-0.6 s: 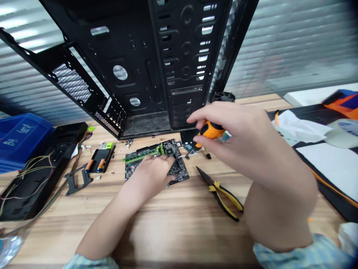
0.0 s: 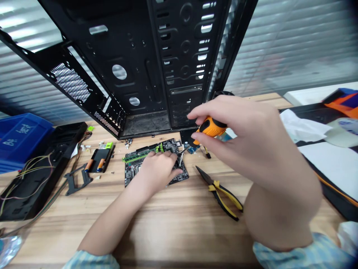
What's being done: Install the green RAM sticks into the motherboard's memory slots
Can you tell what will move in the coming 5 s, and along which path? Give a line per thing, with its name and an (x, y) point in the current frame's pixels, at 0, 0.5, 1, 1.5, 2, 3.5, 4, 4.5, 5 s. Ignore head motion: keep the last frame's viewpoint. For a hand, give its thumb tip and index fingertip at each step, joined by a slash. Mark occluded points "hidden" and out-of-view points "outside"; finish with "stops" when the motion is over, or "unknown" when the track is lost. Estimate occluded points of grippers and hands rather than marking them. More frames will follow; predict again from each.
orange and black screwdriver: (205, 132) (208, 130) (208, 132) (209, 132) (209, 132) (202, 143) stops
left hand: (180, 170)/(174, 162) (177, 161)/(171, 166) (172, 158)/(170, 163) (173, 158)/(171, 162) (174, 157)/(173, 160) (178, 160)/(177, 161) (177, 161)/(179, 160) stops
right hand: (205, 130)/(189, 125) (207, 127)/(191, 120) (209, 128)/(192, 121) (211, 126)/(193, 122) (210, 128)/(193, 120) (201, 143)/(187, 138) (198, 142)/(185, 136) stops

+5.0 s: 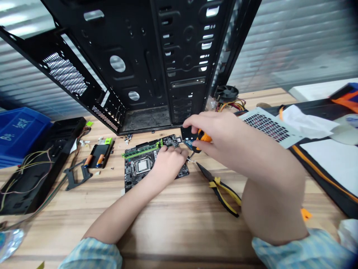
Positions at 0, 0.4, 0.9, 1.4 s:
right hand: (200, 137)/(186, 131) (207, 134)/(189, 128) stops

